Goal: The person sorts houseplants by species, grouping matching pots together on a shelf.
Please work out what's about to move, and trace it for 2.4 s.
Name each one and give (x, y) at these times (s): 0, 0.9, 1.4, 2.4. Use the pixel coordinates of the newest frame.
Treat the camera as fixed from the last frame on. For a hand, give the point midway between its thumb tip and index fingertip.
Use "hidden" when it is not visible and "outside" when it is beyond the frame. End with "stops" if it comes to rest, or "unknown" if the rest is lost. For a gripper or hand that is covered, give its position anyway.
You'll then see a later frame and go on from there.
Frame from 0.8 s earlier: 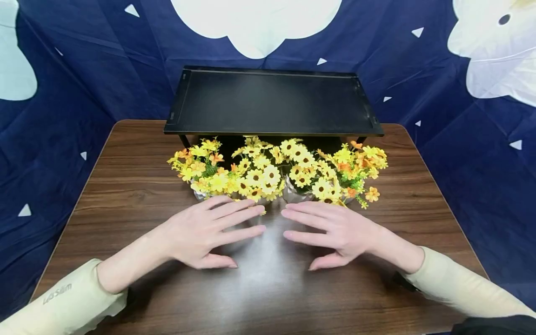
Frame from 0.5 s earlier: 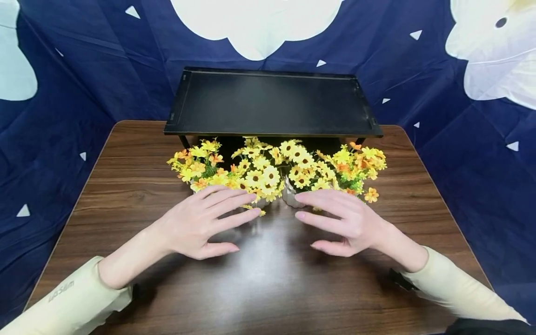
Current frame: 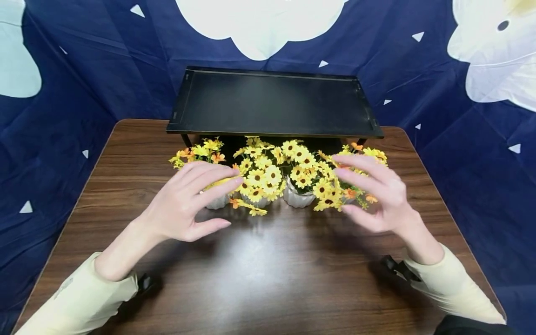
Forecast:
left hand: (229, 202) (157, 139) (149, 125) (141, 115)
right hand: (332, 189) (394, 142) (397, 138) (382, 161)

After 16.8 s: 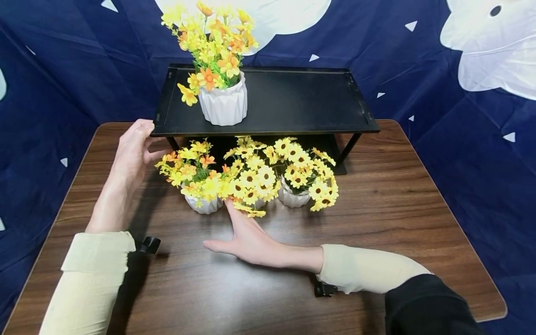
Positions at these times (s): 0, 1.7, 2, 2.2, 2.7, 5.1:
white pot of yellow and orange flowers: (194, 179) (195, 177) (194, 177) (194, 177) (190, 181) (233, 136)
right hand: (208, 217) (194, 205) unknown

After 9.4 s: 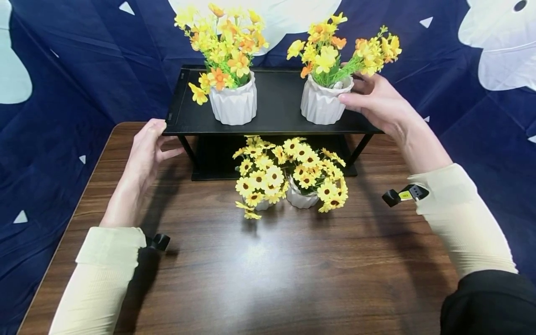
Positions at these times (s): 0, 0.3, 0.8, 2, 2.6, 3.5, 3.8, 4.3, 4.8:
right hand: (336, 81) (362, 72) (404, 48) (307, 103) (271, 166) (269, 195) (267, 195) (264, 194) (259, 188)

